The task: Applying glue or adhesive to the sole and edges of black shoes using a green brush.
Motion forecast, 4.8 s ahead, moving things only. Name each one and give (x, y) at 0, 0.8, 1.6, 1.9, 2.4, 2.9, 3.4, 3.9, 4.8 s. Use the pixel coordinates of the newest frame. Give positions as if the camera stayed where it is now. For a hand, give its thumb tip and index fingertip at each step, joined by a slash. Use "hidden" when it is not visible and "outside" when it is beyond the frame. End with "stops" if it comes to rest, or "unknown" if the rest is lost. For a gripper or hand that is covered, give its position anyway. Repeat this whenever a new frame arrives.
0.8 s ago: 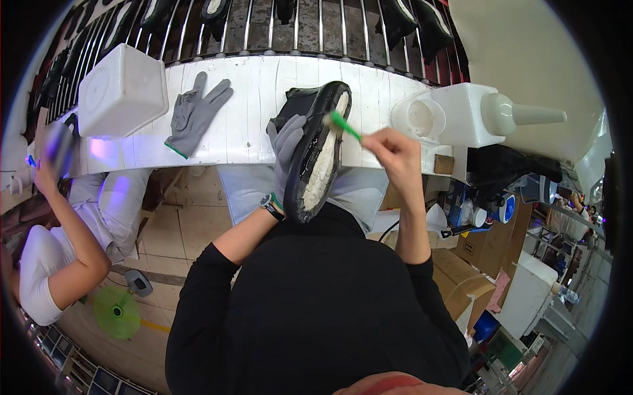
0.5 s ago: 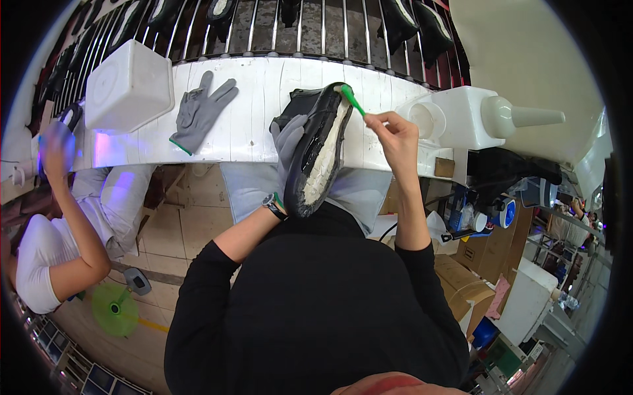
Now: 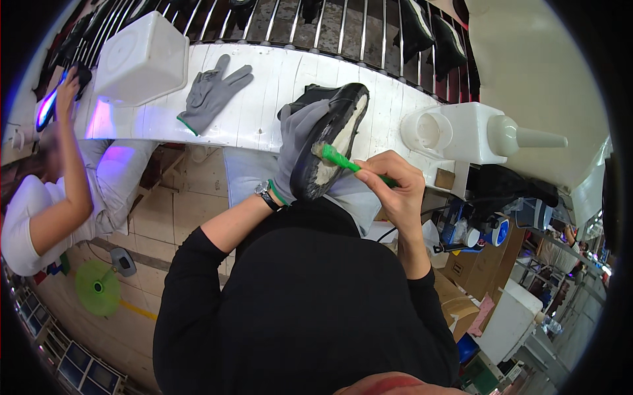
black ankle boot with white underside: (327, 138) (343, 122) (339, 89) (321, 75) (300, 115) (348, 121) (365, 132) (356, 137) (342, 130)
green glue brush: (350, 165) (368, 113) (386, 117) (433, 144) (430, 134) (405, 115) (417, 46) (409, 119) (396, 171)
left hand: (342, 156)/(321, 109) (332, 157)/(356, 109) (315, 119)/(347, 83) (302, 87)/(312, 68) (285, 84)/(313, 90) (331, 92)/(338, 85) (364, 137)/(354, 94) (351, 111)/(351, 103) (338, 81)/(344, 86)
right hand: (360, 172)/(361, 168) (393, 121)/(399, 111) (414, 122)/(418, 116) (434, 157)/(439, 158) (435, 143)/(426, 138) (417, 124)/(419, 119) (435, 64)/(434, 63) (426, 128)/(431, 124) (413, 173)/(414, 165)

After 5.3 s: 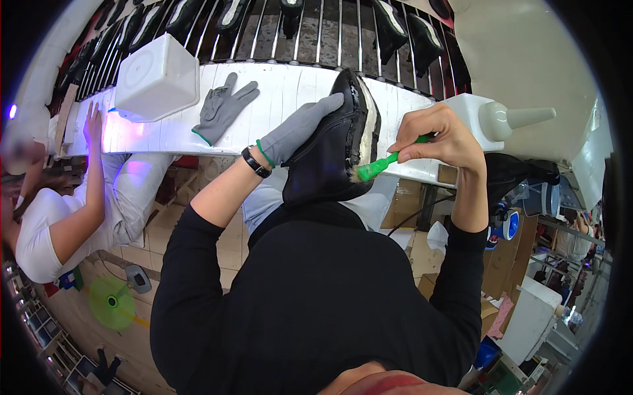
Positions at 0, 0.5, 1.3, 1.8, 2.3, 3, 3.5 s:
black ankle boot with white underside: (336, 143) (341, 171) (337, 169) (339, 149) (344, 168) (339, 168) (315, 104)
green glue brush: (388, 160) (384, 150) (387, 151) (385, 131) (395, 142) (399, 145) (443, 125)
left hand: (337, 97)/(351, 113) (366, 169)/(373, 162) (369, 175)/(382, 158) (348, 103)/(362, 117) (382, 163)/(392, 157) (371, 182)/(390, 168) (309, 59)/(333, 72)
right hand: (400, 162)/(400, 151) (395, 153)/(391, 141) (398, 154)/(394, 142) (400, 133)/(397, 127) (406, 146)/(404, 135) (414, 148)/(408, 139) (452, 135)/(455, 132)

